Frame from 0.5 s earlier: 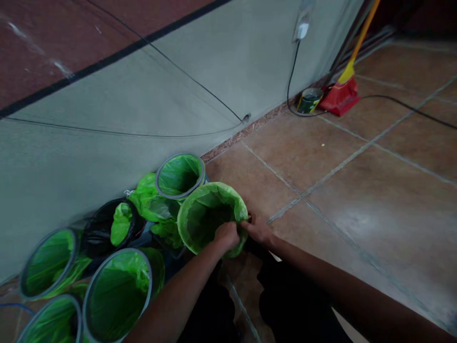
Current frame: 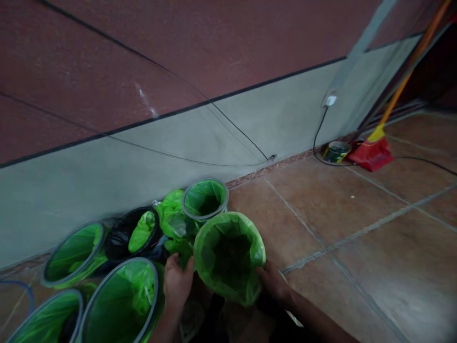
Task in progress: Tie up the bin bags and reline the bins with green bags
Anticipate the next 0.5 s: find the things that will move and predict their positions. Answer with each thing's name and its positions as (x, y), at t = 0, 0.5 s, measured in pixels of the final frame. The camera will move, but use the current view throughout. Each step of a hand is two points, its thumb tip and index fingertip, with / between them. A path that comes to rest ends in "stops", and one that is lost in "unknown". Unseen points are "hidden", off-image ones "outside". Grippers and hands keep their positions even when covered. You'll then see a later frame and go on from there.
dark bin with green liner: (245, 244) (264, 238)
left hand: (196, 258)/(191, 255) (246, 243)/(247, 244)

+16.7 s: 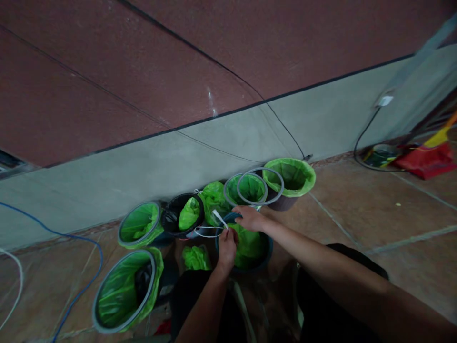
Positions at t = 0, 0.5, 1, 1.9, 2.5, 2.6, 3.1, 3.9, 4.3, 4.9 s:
left hand: (232, 226)/(234, 237) (250, 243)/(251, 253) (244, 238)/(248, 246) (244, 232)/(243, 238) (234, 224)/(237, 227) (236, 226)/(237, 225) (239, 236)/(243, 227) (236, 230)/(235, 236) (232, 229)/(234, 234) (231, 229)/(234, 227)
right hand: (237, 220)/(232, 214) (235, 242)/(228, 232) unknown

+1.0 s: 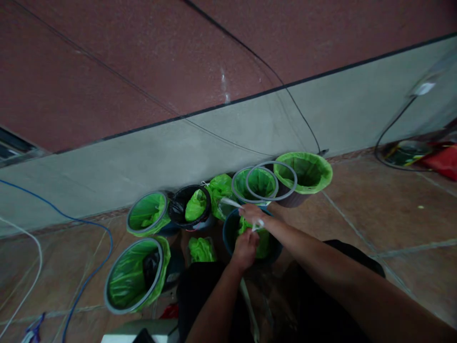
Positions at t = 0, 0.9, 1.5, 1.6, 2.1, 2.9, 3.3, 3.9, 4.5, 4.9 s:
left hand: (254, 233)/(258, 241) (254, 227)/(252, 233) (243, 218)/(246, 221) (245, 221)/(245, 219) (248, 231)/(252, 222) (245, 224)/(243, 231) (241, 223)/(242, 228) (240, 224)/(243, 221) (235, 223)/(236, 222) (240, 224)/(244, 224)

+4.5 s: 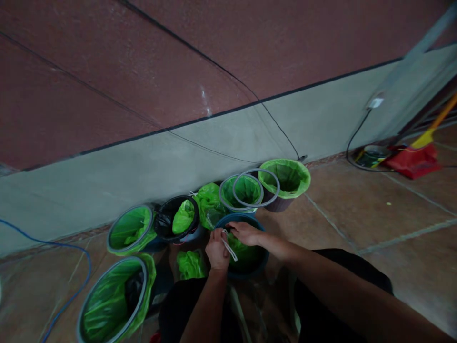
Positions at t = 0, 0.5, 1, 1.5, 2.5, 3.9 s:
left hand: (222, 233)/(223, 232) (227, 234)/(231, 234) (227, 237)/(229, 248) (226, 224)/(227, 234) (240, 230)/(240, 229) (232, 231)/(234, 229)
right hand: (230, 232)/(225, 228) (235, 225)/(234, 230) (245, 219)/(244, 222) (239, 217)/(239, 221) (232, 232)/(229, 234) (239, 223)/(235, 230)

